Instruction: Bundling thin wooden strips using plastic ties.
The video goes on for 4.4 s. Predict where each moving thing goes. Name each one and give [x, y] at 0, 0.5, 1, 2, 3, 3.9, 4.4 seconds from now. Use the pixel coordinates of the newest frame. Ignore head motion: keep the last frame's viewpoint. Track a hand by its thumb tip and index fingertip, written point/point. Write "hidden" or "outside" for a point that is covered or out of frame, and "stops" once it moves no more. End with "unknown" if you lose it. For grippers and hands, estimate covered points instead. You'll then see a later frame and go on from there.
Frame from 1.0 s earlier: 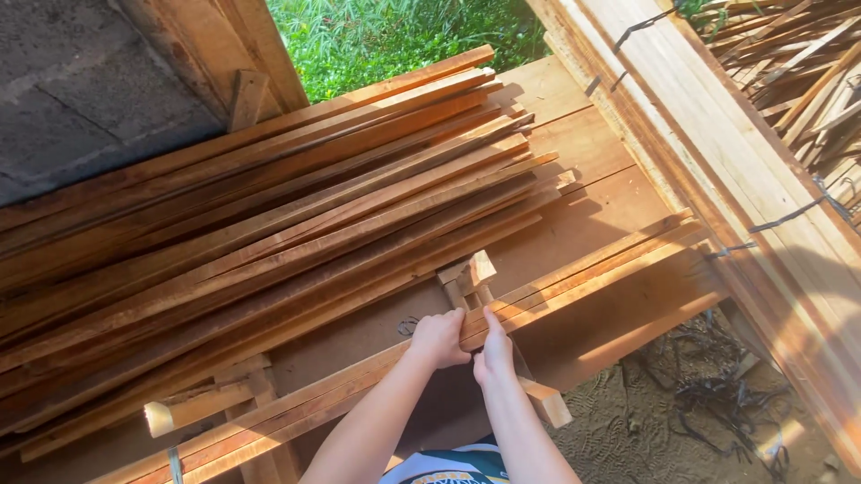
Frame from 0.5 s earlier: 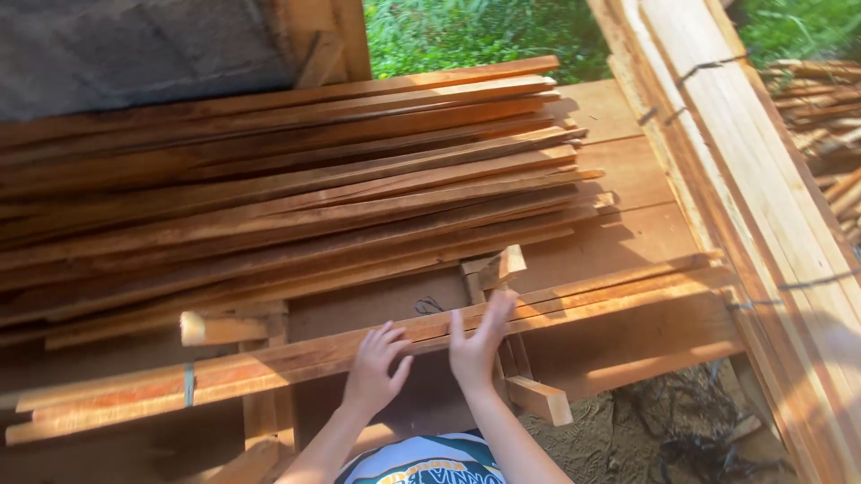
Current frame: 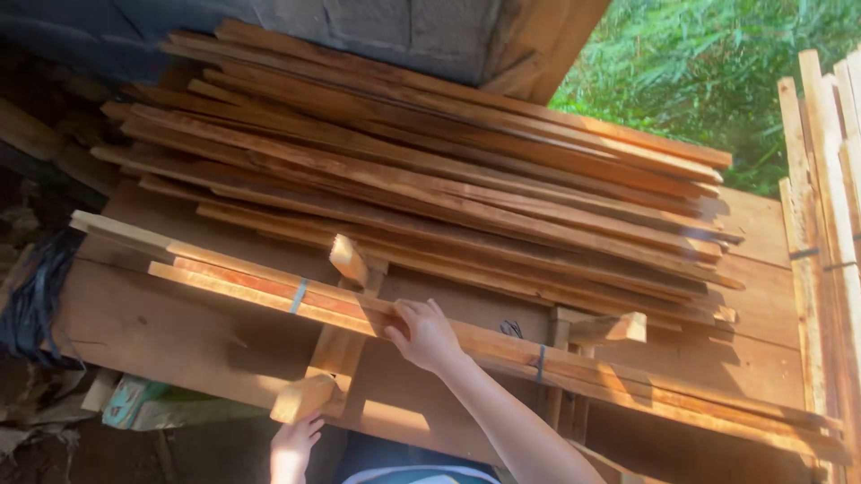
bundle of wooden strips tied with two black plastic ties: [437, 336] [385, 320] [373, 311] [375, 311] [436, 373] [449, 380] [465, 381]
left hand: [304, 421]/[311, 413] [256, 284]/[272, 292] [251, 278]/[279, 294] [247, 330]/[268, 332] [407, 345]/[394, 371] [494, 417]/[484, 429] [576, 406]/[554, 373]
right hand: [392, 331]/[397, 308] [260, 278]/[284, 292] [254, 277]/[286, 291] [316, 302]/[316, 304] [454, 391]/[469, 358] [510, 414]/[508, 411] [568, 410]/[542, 406]

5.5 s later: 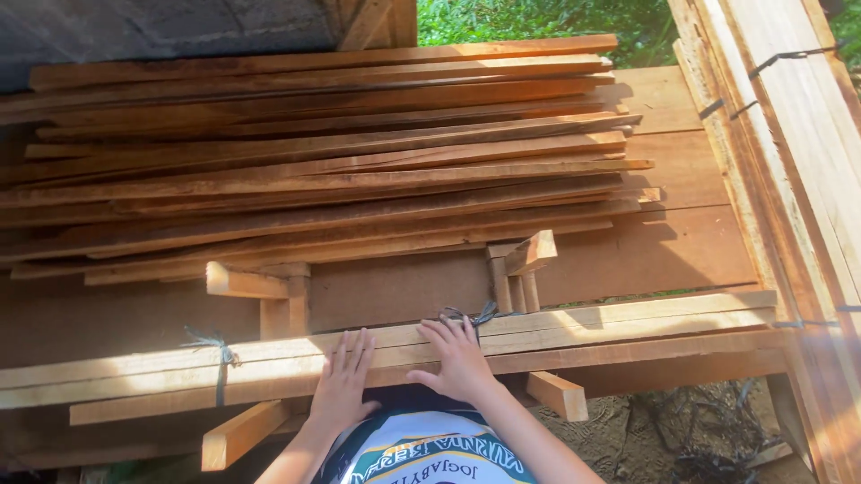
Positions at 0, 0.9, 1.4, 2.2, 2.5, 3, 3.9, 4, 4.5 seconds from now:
bundle of wooden strips tied with two black plastic ties: [386, 358] [338, 367] [301, 360] [297, 355] [331, 363] [376, 358] [365, 359] [358, 360] [352, 365]
left hand: [378, 405]/[371, 339] [347, 411]/[351, 391] [143, 399]/[185, 383] [143, 386]/[194, 387] [197, 446]/[218, 450] [312, 388]/[338, 382] [273, 386]/[302, 375] [254, 385]/[285, 377] [237, 388]/[273, 380]
right hand: [408, 376]/[420, 327] [356, 379]/[364, 347] [192, 366]/[204, 350] [267, 338]/[250, 317] [395, 327]/[399, 319] [393, 350]/[414, 324] [403, 318]/[428, 322] [410, 319]/[438, 323] [426, 316]/[461, 317]

